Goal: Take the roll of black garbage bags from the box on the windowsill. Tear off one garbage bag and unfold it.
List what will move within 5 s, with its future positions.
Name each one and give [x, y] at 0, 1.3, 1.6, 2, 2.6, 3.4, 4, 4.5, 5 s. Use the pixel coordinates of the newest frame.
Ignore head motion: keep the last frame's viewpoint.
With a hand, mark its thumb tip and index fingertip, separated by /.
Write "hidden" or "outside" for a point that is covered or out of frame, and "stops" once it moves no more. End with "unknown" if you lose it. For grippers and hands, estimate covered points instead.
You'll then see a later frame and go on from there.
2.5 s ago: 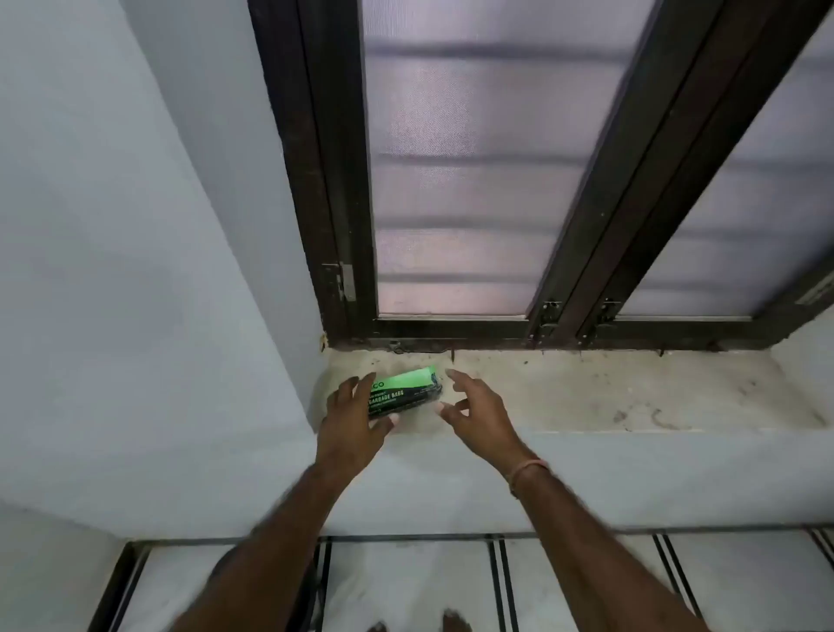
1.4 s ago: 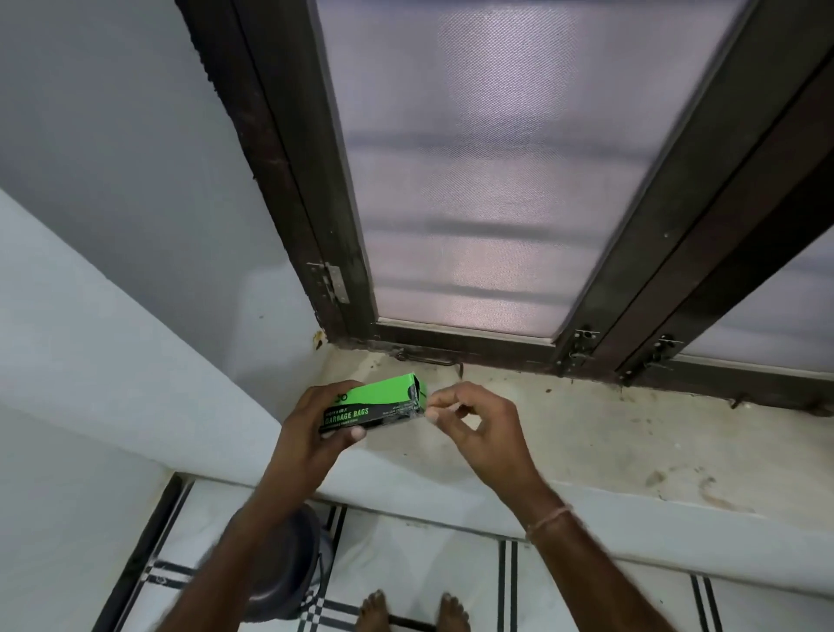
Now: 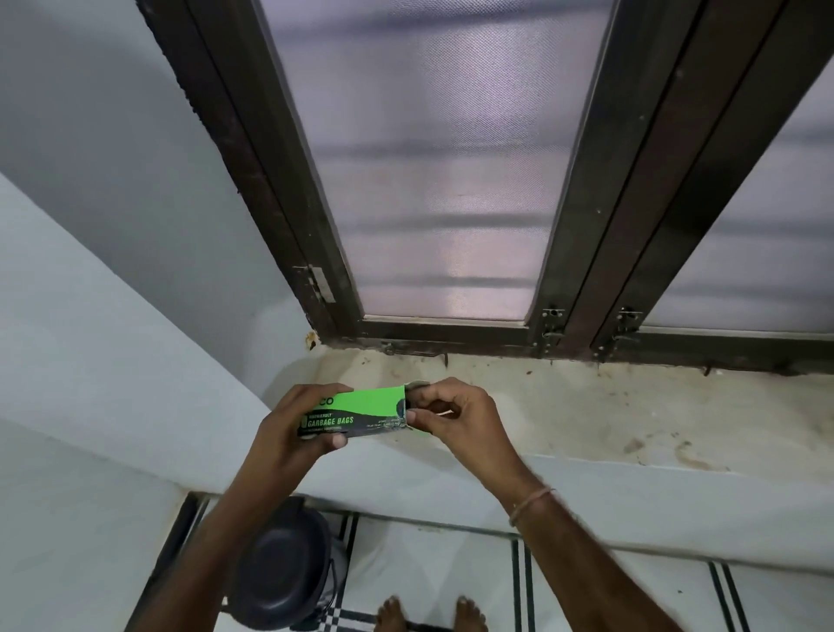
green and black garbage bag box: [352, 412] [358, 416] [346, 417] [359, 419] [375, 396] stops
roll of black garbage bags: hidden [413, 409] [414, 408] [435, 416] [468, 389] [392, 453] [329, 467] [291, 473] [276, 489]
single black garbage bag: hidden hidden hidden hidden hidden [437, 435] [391, 460] [354, 454] [340, 466]
left hand: [344, 437]/[348, 393] [348, 445]/[350, 399] [336, 445]/[338, 402] [351, 442]/[353, 402] [370, 406]/[352, 368] [399, 412]/[420, 409] [338, 430]/[364, 424] [291, 440]/[325, 427] [274, 455]/[307, 446]
right hand: [406, 414]/[407, 399] [416, 404]/[427, 412] [440, 404]/[438, 394] [433, 400]/[432, 389] [478, 386]/[483, 376] [454, 383]/[446, 398] [369, 408]/[378, 429] [375, 390]/[349, 400] [354, 417]/[343, 437]

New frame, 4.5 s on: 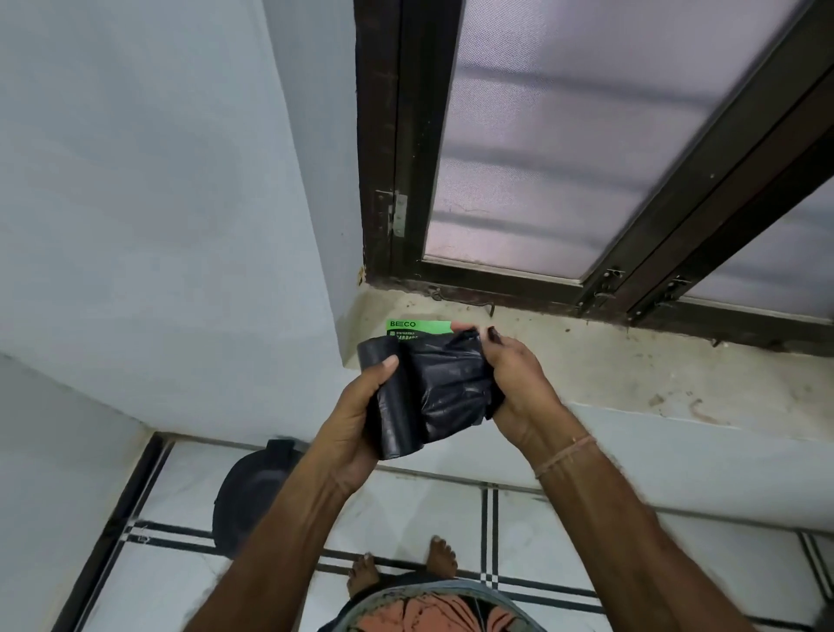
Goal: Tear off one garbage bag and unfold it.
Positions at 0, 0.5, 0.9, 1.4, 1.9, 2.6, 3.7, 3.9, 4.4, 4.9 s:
roll of black garbage bags: [391, 397] [376, 411] [365, 426] [359, 430] [362, 430] [357, 430] [352, 427] [354, 427] [358, 428] [366, 433]
single black garbage bag: [455, 383] [440, 394] [430, 413] [428, 411] [426, 411] [419, 419] [424, 411] [425, 411] [427, 417] [430, 423]
left hand: [403, 364]/[415, 357] [386, 376]/[398, 374] [371, 375]/[395, 379] [349, 374]/[384, 377] [346, 373]/[381, 378] [338, 369]/[377, 380] [330, 365]/[373, 378] [333, 368]/[374, 379] [335, 369]/[374, 379] [351, 374]/[391, 387]
right hand: [474, 324]/[447, 332] [453, 348]/[435, 368] [410, 369]/[416, 393] [457, 361]/[438, 366] [416, 369]/[414, 394] [395, 371]/[398, 387] [420, 369]/[416, 376] [431, 368]/[418, 374] [398, 383]/[406, 399] [412, 383]/[407, 403]

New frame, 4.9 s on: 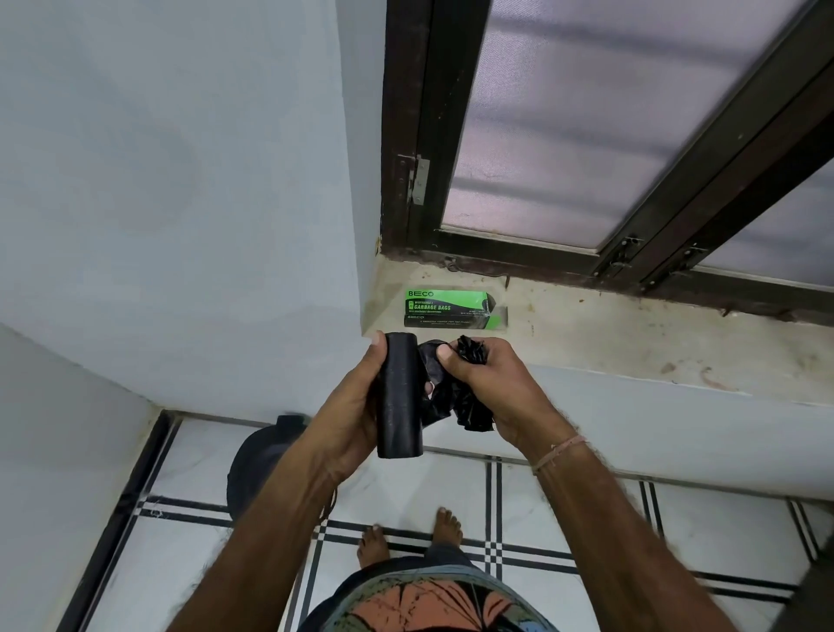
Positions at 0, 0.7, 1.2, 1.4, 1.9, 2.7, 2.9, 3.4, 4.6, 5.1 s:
green and black garbage bag box: [446, 309] [446, 309] [446, 309] [446, 309] [446, 309] [446, 309] [446, 309] [448, 309] [435, 318] [436, 324]
roll of black garbage bags: [399, 395] [403, 388] [415, 371] [414, 361] [423, 349] [458, 348] [487, 339] [546, 306] [532, 312] [514, 316]
single black garbage bag: [460, 384] [461, 383] [473, 373] [483, 362] [505, 350] [546, 391] [550, 390] [591, 362] [587, 344] [560, 348]
left hand: [384, 337]/[421, 351] [394, 326]/[431, 345] [393, 313]/[441, 332] [384, 305]/[430, 321] [391, 300]/[434, 316] [437, 304]/[428, 311] [461, 308]/[451, 303] [495, 295]/[452, 272] [479, 327]/[470, 293] [485, 334]/[469, 299]
right hand: [441, 347]/[436, 367] [446, 338]/[429, 353] [464, 320]/[461, 349] [483, 307]/[467, 332] [506, 295]/[503, 317] [500, 355]/[483, 342] [509, 334]/[494, 335] [566, 302]/[553, 299] [548, 301]/[535, 298] [535, 305]/[527, 309]

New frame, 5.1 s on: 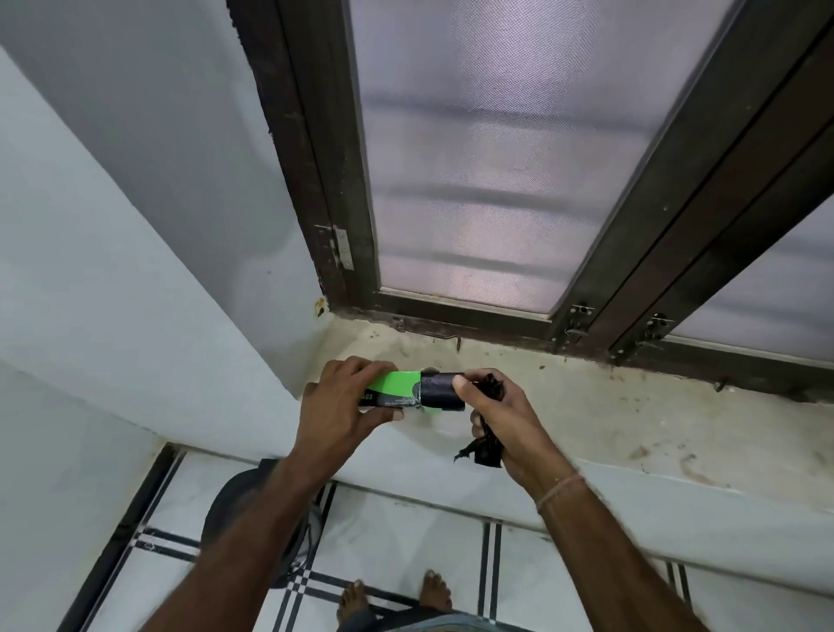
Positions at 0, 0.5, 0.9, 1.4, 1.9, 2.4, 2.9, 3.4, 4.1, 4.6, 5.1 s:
green and black garbage bag box: [375, 388] [382, 393] [383, 393] [373, 392] [382, 391] [388, 393] [390, 394] [391, 396] [404, 399] stops
single black garbage bag: [486, 430] [458, 423] [459, 418] [472, 418] [469, 408] [466, 404] [468, 406] [474, 404] [476, 414] [489, 403] [478, 406]
left hand: [402, 410]/[394, 369] [412, 409]/[392, 371] [413, 413]/[395, 372] [399, 408]/[380, 369] [409, 404]/[389, 367] [416, 407]/[398, 369] [418, 413]/[404, 372] [418, 414]/[408, 373] [430, 416]/[419, 376] stops
right hand: [459, 381]/[457, 382] [425, 402]/[426, 379] [430, 399]/[430, 375] [444, 395]/[445, 380] [435, 395]/[447, 391] [436, 396]/[439, 381] [439, 382]/[436, 369] [440, 383]/[445, 380] [450, 375]/[453, 385] [453, 386]/[458, 392] [442, 383]/[449, 389]

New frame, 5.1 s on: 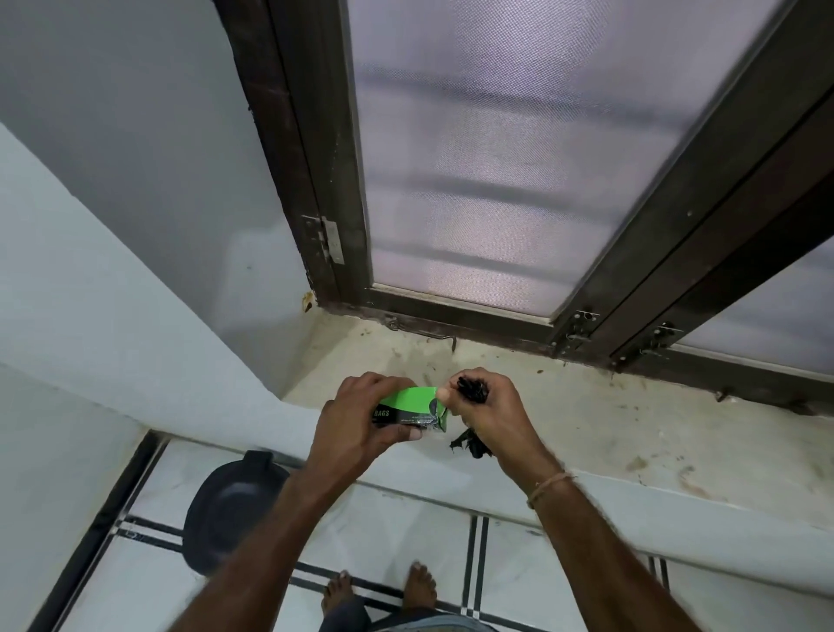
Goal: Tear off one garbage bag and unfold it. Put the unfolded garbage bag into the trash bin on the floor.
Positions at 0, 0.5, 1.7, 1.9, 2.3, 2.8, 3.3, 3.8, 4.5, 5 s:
green and black garbage bag box: [395, 407] [389, 397] [376, 378] stops
single black garbage bag: [473, 416] [462, 420] [341, 513] [254, 554] outside outside outside outside outside outside
left hand: [423, 427]/[414, 385] [417, 417]/[404, 376] [337, 443]/[357, 442] [245, 493]/[264, 493] outside outside outside outside outside outside
right hand: [436, 390]/[442, 396] [436, 393]/[434, 384] [351, 420]/[322, 423] [246, 468]/[240, 497] outside/[31, 599] outside outside outside outside outside

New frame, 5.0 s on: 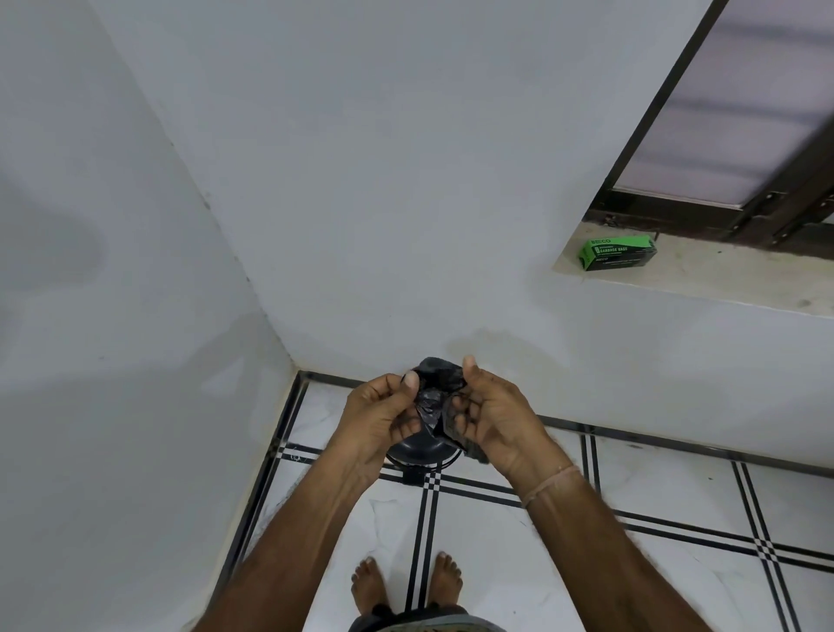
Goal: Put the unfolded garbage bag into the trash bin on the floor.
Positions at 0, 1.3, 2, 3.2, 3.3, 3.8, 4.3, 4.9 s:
single black garbage bag: [439, 400] [441, 425] [437, 411] [426, 421] [428, 420] [417, 416] [425, 393] [393, 428]
left hand: [421, 376]/[423, 393] [436, 390]/[443, 400] [397, 422]/[401, 409] [382, 409]/[401, 392] [370, 392]/[411, 392] [359, 392]/[362, 383] [346, 395]/[379, 393] [322, 392]/[348, 391]
right hand: [460, 355]/[447, 372] [446, 372]/[448, 378] [482, 366]/[465, 365] [470, 385]/[445, 382] [478, 378]/[454, 373] [473, 366]/[457, 372] [468, 370]/[435, 399] [478, 386]/[430, 410]

